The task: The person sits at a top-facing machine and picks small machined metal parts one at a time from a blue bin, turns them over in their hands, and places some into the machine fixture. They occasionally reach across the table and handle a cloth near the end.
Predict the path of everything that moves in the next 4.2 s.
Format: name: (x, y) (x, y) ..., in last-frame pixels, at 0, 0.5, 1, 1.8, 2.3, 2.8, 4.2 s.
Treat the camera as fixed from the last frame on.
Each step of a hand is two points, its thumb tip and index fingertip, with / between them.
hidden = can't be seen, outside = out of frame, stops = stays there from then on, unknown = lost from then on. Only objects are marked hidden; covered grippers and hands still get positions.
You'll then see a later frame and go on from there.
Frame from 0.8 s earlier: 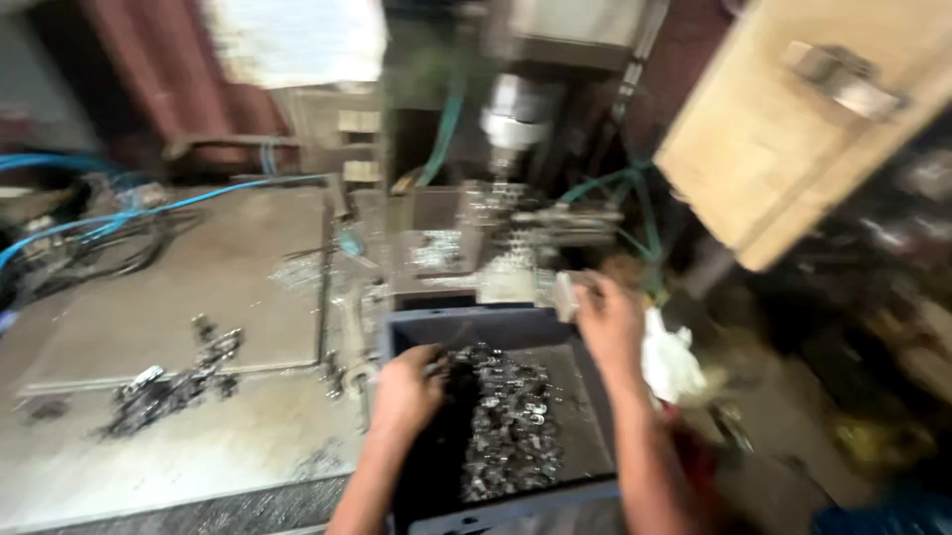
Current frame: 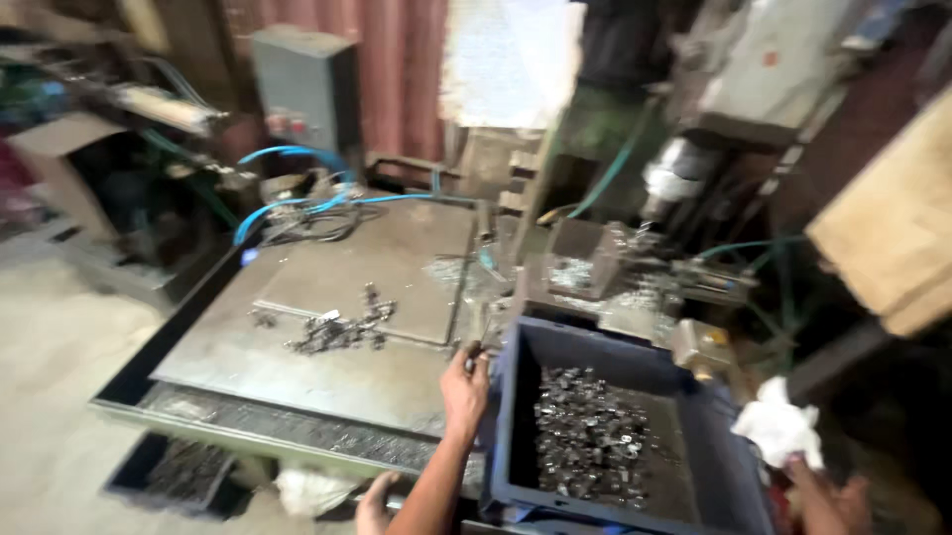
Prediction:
white cloth rag: (776, 425) (776, 425) (776, 425) (776, 425) (777, 411) (795, 439) (791, 469)
thin pick tool with dark handle: (472, 357) (419, 395) stops
left hand: (491, 355)/(480, 337) (434, 461)/(408, 433) (486, 482)/(475, 450) (799, 449)/(774, 440) (764, 417)/(782, 434) (856, 471)/(814, 430) (815, 480)/(751, 413)

